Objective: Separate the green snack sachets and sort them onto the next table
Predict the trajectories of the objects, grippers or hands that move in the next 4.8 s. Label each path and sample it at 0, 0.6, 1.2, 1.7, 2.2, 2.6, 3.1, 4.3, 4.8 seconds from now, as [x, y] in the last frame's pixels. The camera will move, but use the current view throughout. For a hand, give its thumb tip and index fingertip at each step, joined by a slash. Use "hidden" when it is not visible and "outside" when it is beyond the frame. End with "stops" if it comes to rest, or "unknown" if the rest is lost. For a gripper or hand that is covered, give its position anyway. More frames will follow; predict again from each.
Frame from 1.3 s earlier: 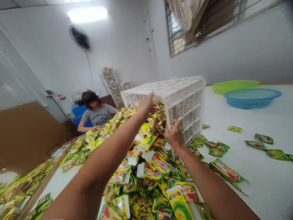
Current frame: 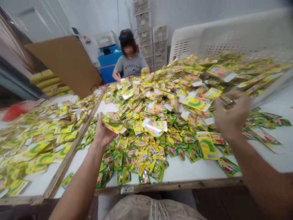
yellow snack carton: [112, 123] [106, 161] [105, 153] [104, 159] [103, 158] [97, 162] [95, 165] [101, 160] [103, 160]
yellow snack carton: hidden [107, 163] [85, 159] stops
small yellow sachet: hidden hidden hidden [119, 144] [110, 147] [105, 147] hidden hidden hidden
left hand: [104, 113]/[117, 115] [110, 155]/[114, 151] [97, 153]/[103, 149] [101, 158]/[105, 155] [99, 158]/[103, 153] [94, 164]/[102, 155] [91, 164]/[95, 160] [98, 158]/[101, 155] [103, 160]/[106, 156]
right hand: [215, 102]/[228, 95] [124, 151]/[124, 141] [112, 151]/[112, 154] [117, 142]/[122, 141] [106, 147]/[116, 144] [100, 149]/[109, 149] [118, 161]/[117, 157] [106, 152]/[107, 146] [104, 156]/[104, 145]

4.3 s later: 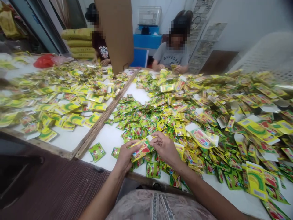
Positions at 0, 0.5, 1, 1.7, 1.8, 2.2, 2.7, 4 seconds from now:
yellow snack carton: [179, 152] [179, 152] [175, 160] [156, 143] [147, 142] [148, 146] [147, 149] [145, 156]
small yellow sachet: hidden hidden hidden hidden hidden [161, 135] [155, 139] hidden
left hand: [141, 146]/[140, 142] [146, 150]/[145, 145] unknown
right hand: [150, 143]/[151, 137] [146, 146]/[145, 134] [172, 161]/[173, 142] [168, 140]/[164, 132] [164, 142]/[155, 134] [162, 133]/[157, 131] [153, 139]/[155, 141] [150, 145]/[151, 145]

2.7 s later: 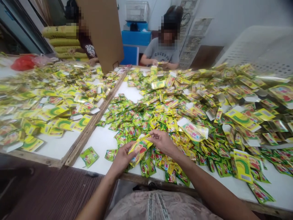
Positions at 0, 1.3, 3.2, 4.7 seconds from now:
yellow snack carton: [140, 149] [138, 155] [105, 109] hidden
left hand: [139, 150]/[141, 144] [139, 154]/[140, 144] [109, 117]/[100, 110] [167, 144]/[160, 140]
right hand: [146, 138]/[148, 139] [144, 144]/[145, 144] [164, 136]/[159, 126] [175, 144]/[175, 148]

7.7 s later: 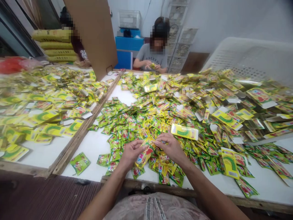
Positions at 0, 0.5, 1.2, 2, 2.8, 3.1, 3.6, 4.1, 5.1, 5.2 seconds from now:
yellow snack carton: [144, 154] [143, 158] [142, 156] [140, 143] hidden hidden hidden hidden hidden hidden
yellow snack carton: [185, 132] [185, 132] [185, 132] [185, 132] [145, 146] [141, 144] [149, 143] [138, 147] [125, 152] [127, 154]
small yellow sachet: hidden hidden hidden hidden hidden [168, 135] [156, 139] [151, 139] hidden hidden
small green sachet: hidden hidden hidden hidden hidden hidden hidden hidden [143, 132] [138, 137]
left hand: [148, 146]/[147, 143] [148, 147]/[147, 144] [145, 148]/[145, 145] [136, 140]/[135, 135] [144, 149]/[143, 144] [139, 146]/[137, 140] [141, 152]/[143, 141] [137, 149]/[138, 143] [122, 153]/[122, 147] [124, 152]/[125, 145]
right hand: [152, 142]/[154, 146] [144, 150]/[144, 151] [151, 144]/[152, 139] [153, 140]/[155, 130] [164, 132]/[163, 123] [166, 131]/[167, 134] [154, 138]/[157, 137] [148, 135]/[154, 136] [139, 134]/[144, 139] [136, 138]/[144, 142]

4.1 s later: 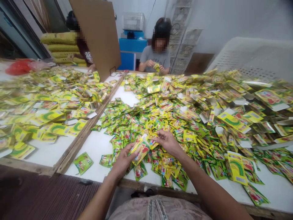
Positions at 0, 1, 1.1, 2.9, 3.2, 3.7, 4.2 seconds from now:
yellow snack carton: [141, 149] [125, 154] [127, 156] [91, 118] hidden hidden hidden
small green sachet: hidden [146, 134] [141, 139] hidden hidden hidden hidden
small yellow-green sachet: hidden hidden hidden hidden hidden [160, 129] [152, 140]
left hand: [140, 151]/[141, 145] [124, 154]/[124, 148] [127, 154]/[127, 147] [96, 120]/[85, 115] [124, 131]/[122, 129] [158, 127]/[158, 127] [149, 137]/[147, 136]
right hand: [151, 137]/[157, 138] [141, 136]/[146, 141] [139, 139]/[147, 144] [153, 131]/[155, 125] [167, 134]/[168, 130] [159, 130]/[162, 127] [154, 137]/[154, 135]

